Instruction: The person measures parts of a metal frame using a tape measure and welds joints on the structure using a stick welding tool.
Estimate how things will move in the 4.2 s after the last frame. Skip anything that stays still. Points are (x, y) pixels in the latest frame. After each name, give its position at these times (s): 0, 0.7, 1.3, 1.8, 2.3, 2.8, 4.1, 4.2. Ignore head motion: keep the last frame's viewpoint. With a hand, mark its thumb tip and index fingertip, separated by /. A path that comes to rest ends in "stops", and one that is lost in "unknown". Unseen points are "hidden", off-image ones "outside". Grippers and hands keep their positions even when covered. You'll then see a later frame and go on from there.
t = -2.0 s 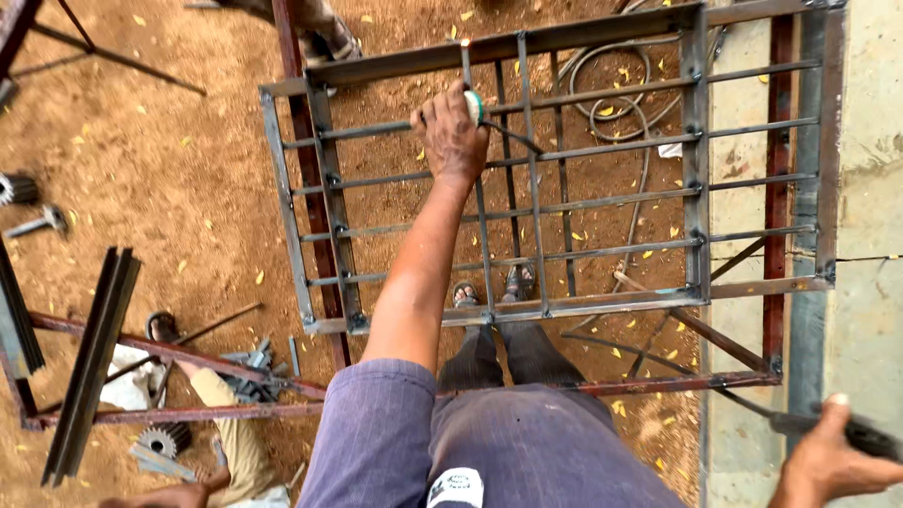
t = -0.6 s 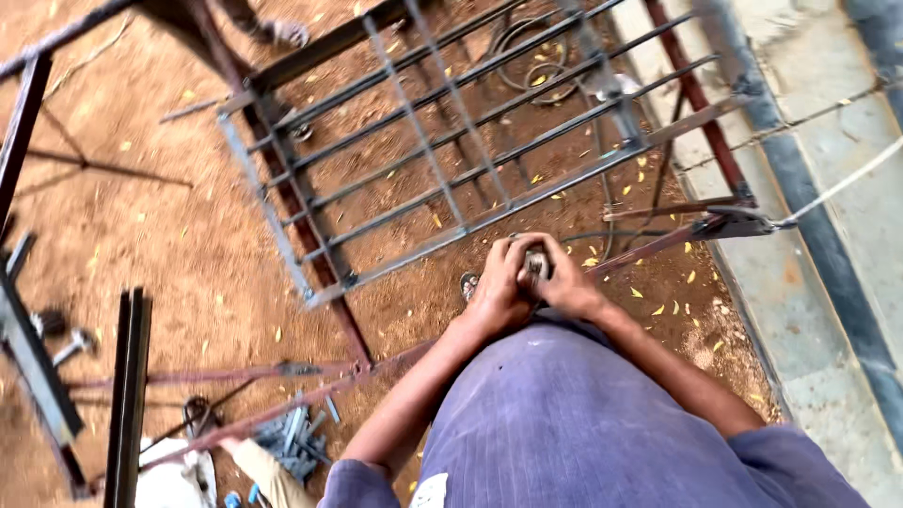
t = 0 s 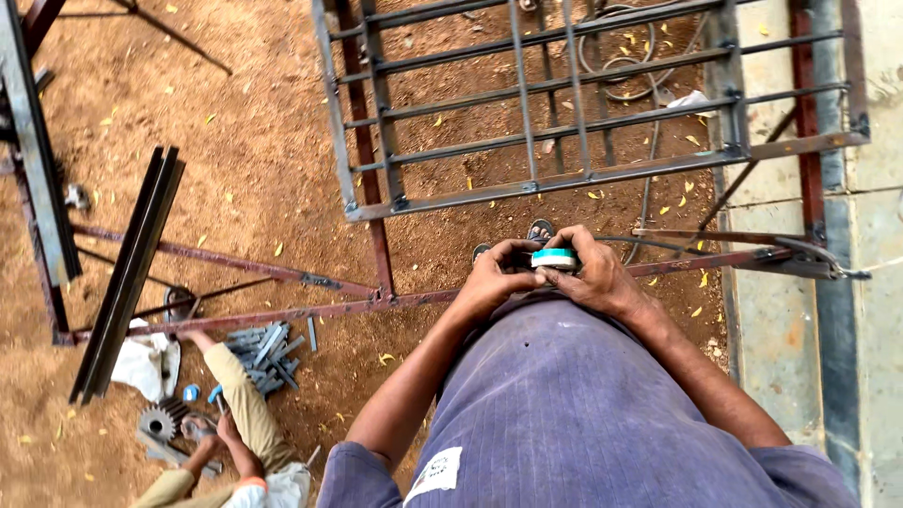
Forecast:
white and teal tape measure: (553, 258) (647, 209) (671, 186) (607, 213) (474, 240) (366, 261) hidden hidden
left hand: (541, 278)/(539, 248) (403, 197)/(386, 192) (487, 203)/(472, 197) (584, 191)/(586, 196) (405, 244)/(363, 227) (396, 243)/(348, 233) (504, 177)/(492, 138) (505, 176)/(495, 138)
right hand: (546, 271)/(558, 240) (664, 219)/(651, 201) (658, 199)/(658, 177) (606, 228)/(607, 182) (663, 211)/(670, 187) (688, 239)/(703, 243) (784, 230)/(778, 256) (787, 231)/(783, 262)

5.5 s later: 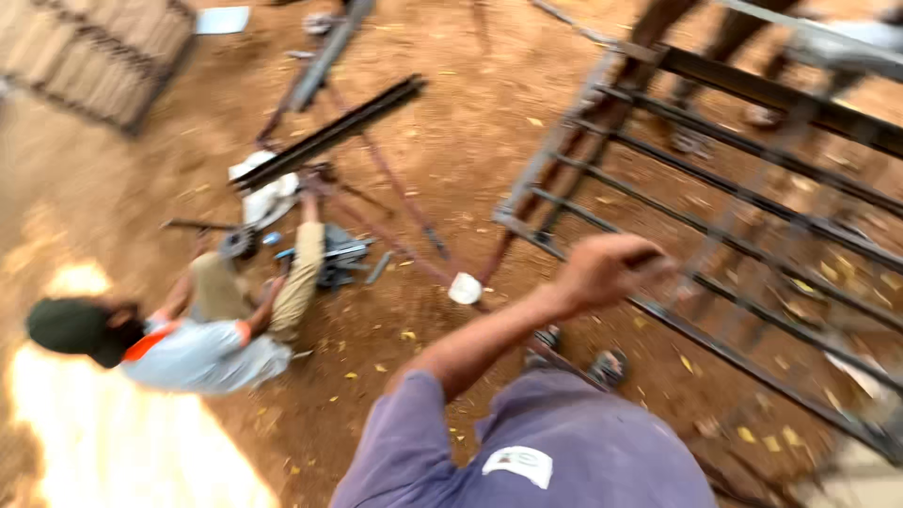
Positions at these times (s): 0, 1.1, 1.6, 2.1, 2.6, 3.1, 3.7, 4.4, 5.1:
black welding electrode holder with rod: hidden (880, 270) (820, 298) (800, 296) (796, 293) (804, 292) (804, 293) (802, 289) (828, 286)
left hand: (665, 265)/(660, 254) (657, 156)/(647, 143) (618, 152)/(619, 133) (618, 152)/(617, 134) (620, 153)/(618, 135) (618, 153)/(617, 134) (611, 146)/(618, 136) (625, 147)/(624, 135) (621, 149)/(619, 138)
right hand: outside (813, 278)/(878, 265) (755, 305)/(831, 296) (738, 305)/(812, 293) (732, 304)/(808, 287) (739, 303)/(813, 287) (740, 303)/(811, 289) (738, 301)/(810, 283) (765, 296)/(836, 284)

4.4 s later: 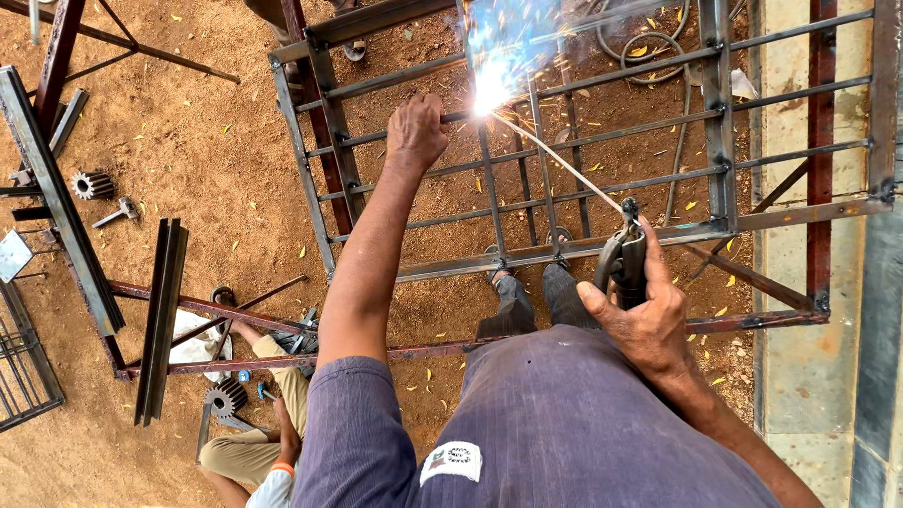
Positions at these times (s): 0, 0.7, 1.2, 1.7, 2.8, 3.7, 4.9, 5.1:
black welding electrode holder with rod: (625, 262) (641, 255) (688, 265) (687, 261) (645, 270) (519, 242) (489, 250) (466, 259)
left hand: (443, 125)/(432, 116) (443, 125)/(433, 116) (437, 123)/(426, 116) (446, 124)/(432, 117) (445, 176)/(436, 169) (442, 182)/(444, 183) (445, 178)/(450, 176) (443, 182)/(447, 175)
right hand: (585, 291)/(647, 222) (600, 282)/(669, 214) (645, 281)/(718, 223) (642, 283)/(704, 220) (591, 296)/(681, 223) (508, 265)/(535, 213) (480, 272)/(502, 219) (462, 280)/(471, 229)

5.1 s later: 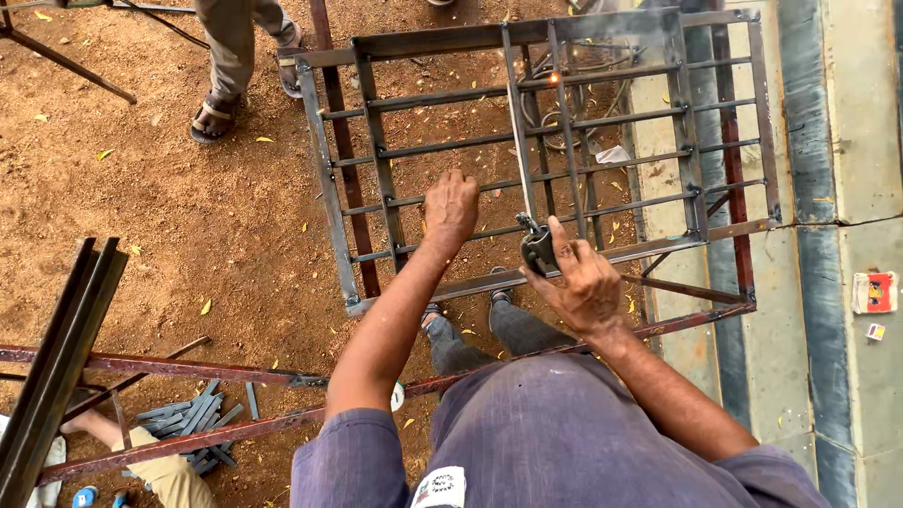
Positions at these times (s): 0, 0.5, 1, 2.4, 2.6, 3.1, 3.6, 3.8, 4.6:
black welding electrode holder with rod: (539, 250) (532, 247) (530, 248) (656, 305) (652, 312) (605, 324) (601, 324) stops
left hand: (462, 196)/(464, 190) (462, 192)/(463, 193) (462, 190)/(463, 194) (432, 182)/(436, 175) (433, 182)/(436, 176) (436, 180)/(438, 180) (449, 178)/(444, 189) (451, 177)/(447, 184) (452, 186)/(449, 187)
right hand: (526, 273)/(556, 219) (519, 268)/(547, 216) (519, 267)/(543, 215) (635, 314)/(647, 285) (619, 325)/(660, 283) (584, 347)/(618, 298) (580, 344)/(614, 295) stops

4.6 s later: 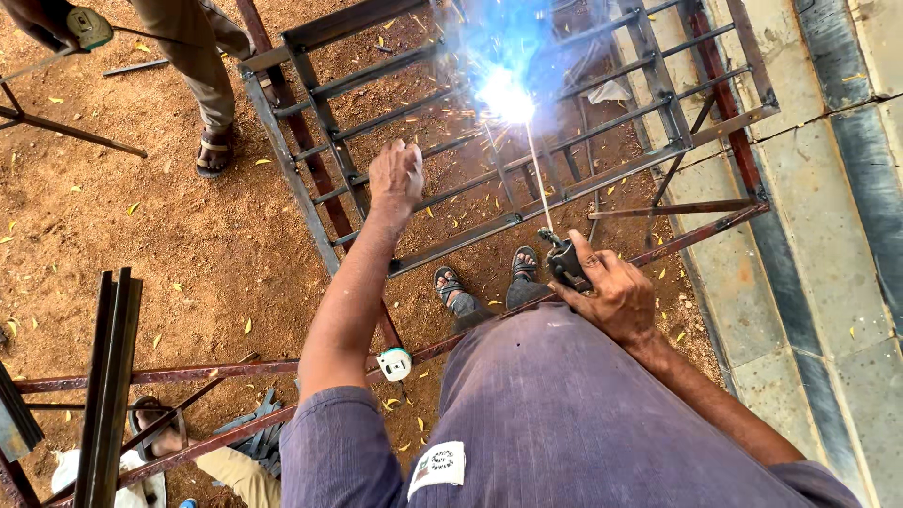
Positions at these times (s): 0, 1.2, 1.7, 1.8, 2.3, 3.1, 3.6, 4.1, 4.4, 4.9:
black welding electrode holder with rod: (566, 262) (548, 275) (546, 275) (553, 277) (627, 270) (609, 268) (605, 266) (603, 263) (627, 250) (630, 247)
left hand: (415, 159)/(413, 161) (418, 160)/(419, 160) (407, 158)/(411, 154) (409, 162)/(411, 154) (392, 200)/(391, 194) (371, 195)/(375, 197) (371, 197)/(373, 201) (376, 202)/(374, 200) (359, 205)/(357, 206) (345, 208)/(347, 208)
right hand: (554, 287)/(573, 230) (542, 302)/(551, 246) (542, 303)/(551, 248) (540, 300)/(564, 244) (604, 286)/(620, 244) (591, 290)/(612, 237) (584, 290)/(599, 242) (584, 289)/(594, 239) (607, 272)/(620, 227) (616, 269)/(623, 231)

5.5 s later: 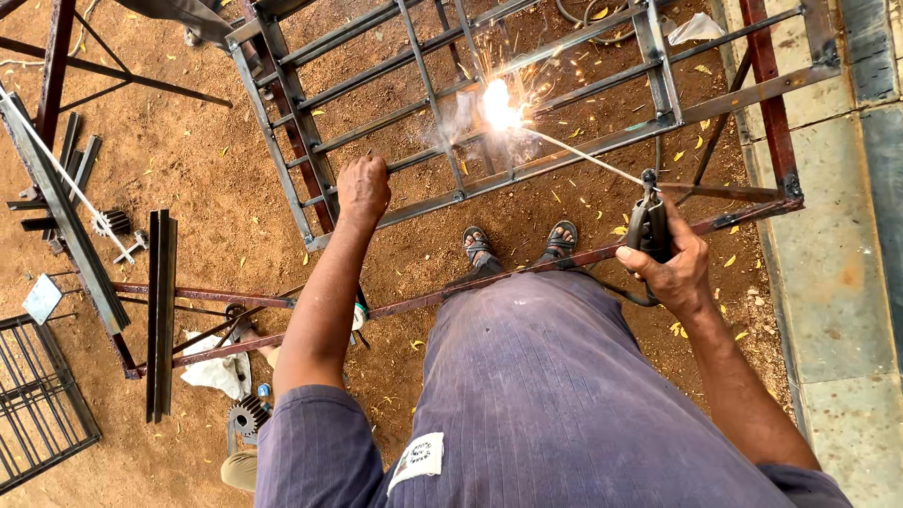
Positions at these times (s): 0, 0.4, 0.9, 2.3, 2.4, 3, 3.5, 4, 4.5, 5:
black welding electrode holder with rod: (646, 227) (645, 228) (662, 223) (696, 138) (670, 141) (653, 140) (651, 141) (647, 143) (654, 140) (645, 145)
left hand: (379, 177)/(378, 174) (375, 177)/(376, 175) (381, 180)/(376, 174) (653, 295)/(637, 289) stops
right hand: (621, 250)/(639, 206) (620, 250)/(638, 206) (634, 246)/(671, 192) (688, 162)/(666, 125) (665, 165)/(642, 130) (642, 167)/(622, 133) (642, 169)/(623, 138) (638, 172)/(620, 134) (646, 166)/(624, 127) (638, 172)/(618, 139)

